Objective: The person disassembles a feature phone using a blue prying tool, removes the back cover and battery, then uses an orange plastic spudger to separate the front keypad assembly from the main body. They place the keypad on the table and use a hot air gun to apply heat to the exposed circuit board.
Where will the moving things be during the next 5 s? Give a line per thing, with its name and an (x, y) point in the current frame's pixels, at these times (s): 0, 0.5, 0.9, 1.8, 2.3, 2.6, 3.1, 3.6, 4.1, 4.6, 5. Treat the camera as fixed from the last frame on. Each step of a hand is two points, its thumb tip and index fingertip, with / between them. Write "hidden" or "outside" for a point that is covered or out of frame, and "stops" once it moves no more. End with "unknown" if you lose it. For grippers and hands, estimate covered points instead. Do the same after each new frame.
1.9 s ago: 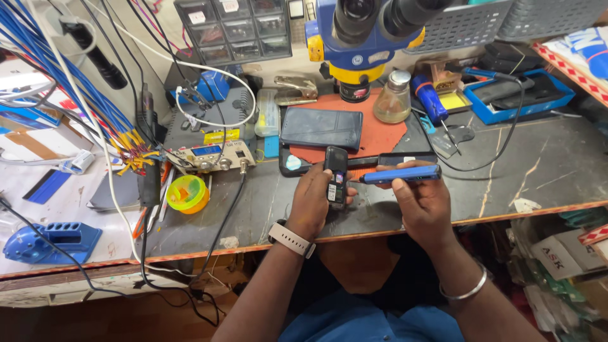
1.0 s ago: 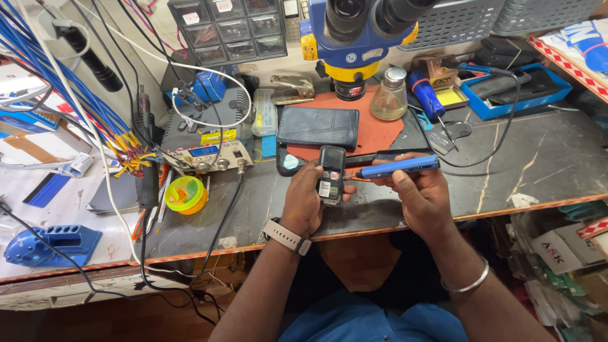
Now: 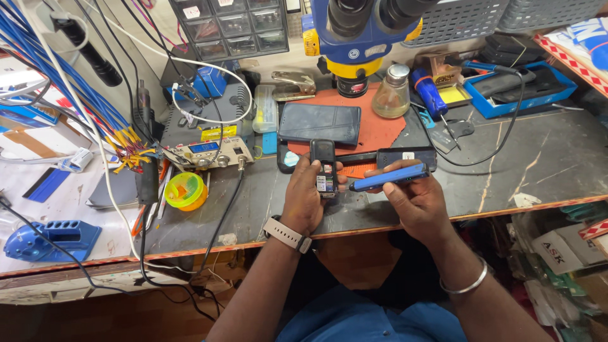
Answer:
blue pen-shaped electric tool: (388, 178) (381, 179) (378, 176) (379, 177) (384, 182) (384, 183) (381, 184) (378, 185) (381, 180) stops
right hand: (387, 187)/(385, 172) (379, 189)/(379, 173) (374, 187)/(375, 170) (374, 186)/(375, 173) (380, 190)/(380, 178) (381, 192)/(379, 179) (378, 193)/(376, 180) (376, 195)/(372, 182) (378, 189)/(378, 176) stops

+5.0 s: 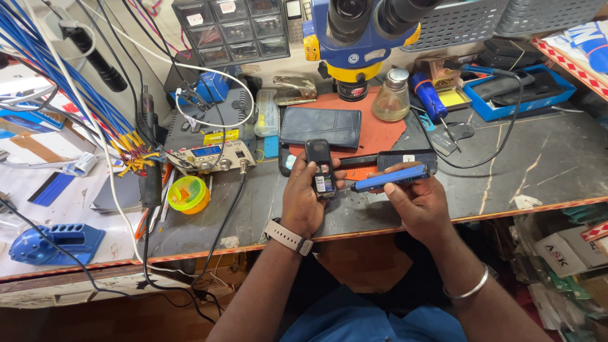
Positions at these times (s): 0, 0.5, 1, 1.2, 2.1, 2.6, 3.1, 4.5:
left hand: (311, 161)/(320, 152) (313, 161)/(311, 139) (319, 158)/(314, 135) (316, 154)/(316, 133) (297, 151)/(314, 130) (299, 152)/(314, 132) (304, 152)/(320, 133) (318, 155)/(321, 135)
right hand: (389, 187)/(386, 174) (382, 192)/(382, 176) (379, 195)/(380, 178) (382, 190)/(384, 174) (381, 192)/(384, 173) (380, 193)/(384, 175) (384, 192)/(386, 176) (386, 189)/(385, 176)

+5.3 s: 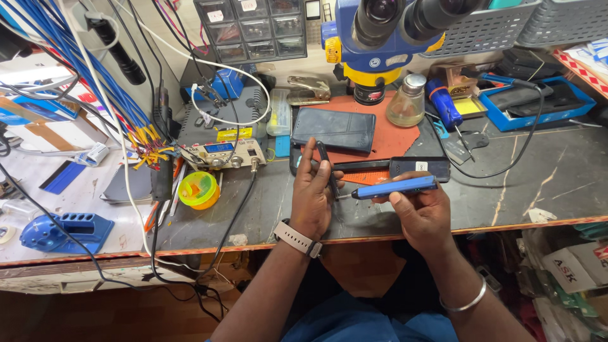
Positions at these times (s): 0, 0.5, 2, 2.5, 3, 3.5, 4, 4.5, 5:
black feature phone: (329, 169) (327, 171) (341, 174) (340, 177) (342, 179) (341, 178) (337, 174) (333, 172) (331, 171)
blue pen-shaped electric tool: (393, 187) (396, 186) (399, 185) (400, 184) (401, 186) (401, 184) (398, 182) (408, 177) (403, 175)
left hand: (325, 163)/(314, 141) (328, 164)/(309, 141) (338, 169)/(339, 144) (339, 172)/(337, 146) (341, 174)/(340, 149) (340, 172)/(339, 148) (335, 168)/(334, 145) (325, 163)/(330, 148) (314, 162)/(332, 153)
right hand: (394, 196)/(397, 181) (394, 195)/(397, 181) (398, 191)/(400, 177) (399, 190)/(402, 176) (400, 194)/(401, 180) (401, 191)/(404, 177) (399, 187)/(401, 174) (409, 182)/(413, 169) (405, 182)/(408, 170)

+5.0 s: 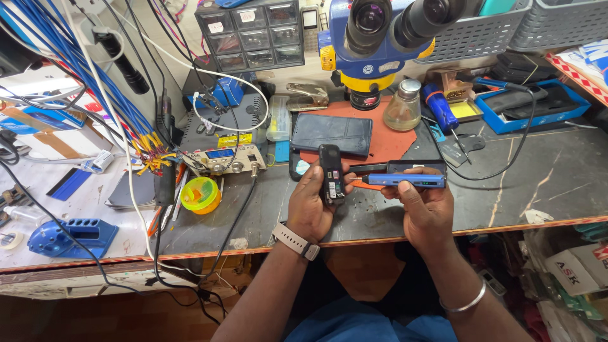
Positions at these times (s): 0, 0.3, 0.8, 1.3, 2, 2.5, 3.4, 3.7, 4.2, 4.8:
black feature phone: (332, 175) (333, 180) (338, 182) (331, 186) (338, 196) (343, 199) (341, 198) stops
left hand: (315, 166)/(333, 158) (314, 167)/(333, 164) (321, 170)/(339, 164) (334, 174)/(332, 167) (334, 176)/(351, 163) (341, 181)/(356, 171) (339, 177)/(357, 171) (339, 177)/(356, 171) (337, 174)/(355, 173) (334, 175)/(353, 171)

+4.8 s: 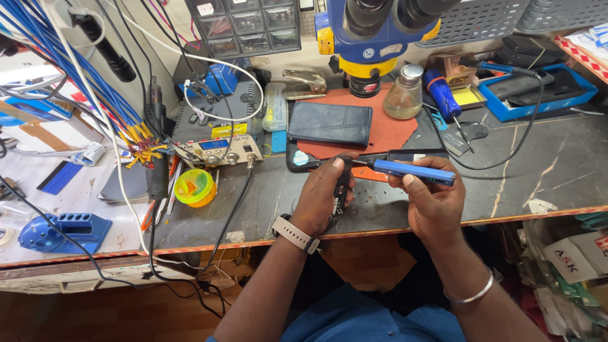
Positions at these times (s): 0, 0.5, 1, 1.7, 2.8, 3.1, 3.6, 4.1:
black feature phone: (340, 186) (335, 185) (333, 183) (332, 183) (336, 184) (335, 184) (333, 185) (321, 175)
blue pen-shaped electric tool: (411, 171) (411, 169) (408, 157) (408, 159) (407, 165) (408, 164) (409, 168) (381, 183)
left hand: (338, 161)/(358, 158) (327, 158)/(346, 149) (328, 161)/(348, 146) (332, 161)/(345, 144) (339, 168)/(351, 148) (339, 168)/(350, 148) (339, 171)/(347, 150) (337, 188)/(318, 175)
right hand: (408, 178)/(416, 163) (404, 176)/(414, 162) (399, 176)/(407, 159) (400, 175)/(408, 159) (403, 177)/(411, 162) (404, 177)/(411, 161) (405, 177)/(414, 163) (371, 194)/(381, 180)

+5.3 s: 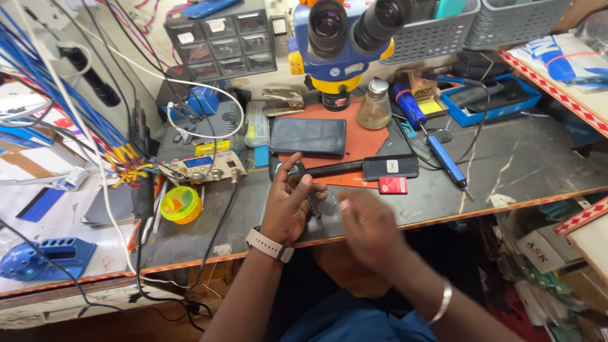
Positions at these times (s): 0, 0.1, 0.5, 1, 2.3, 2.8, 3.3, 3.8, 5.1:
black feature phone: (308, 191) (304, 193) (306, 195) (308, 195) (299, 182) (298, 181) (302, 181) (299, 176) (288, 172)
left hand: (308, 177)/(300, 157) (303, 175)/(291, 159) (291, 170)/(298, 166) (293, 169)/(305, 160) (297, 159)/(285, 150) (303, 160)/(288, 149) (298, 157)/(300, 142) (296, 166)/(299, 136) (284, 153)/(282, 144)
right hand: (348, 204)/(344, 196) (325, 213)/(316, 204) (329, 229)/(322, 205) (318, 235)/(321, 206) (328, 199)/(317, 193) (325, 202)/(318, 199) (315, 185)/(326, 205) (304, 162)/(289, 132) (311, 187)/(305, 173)

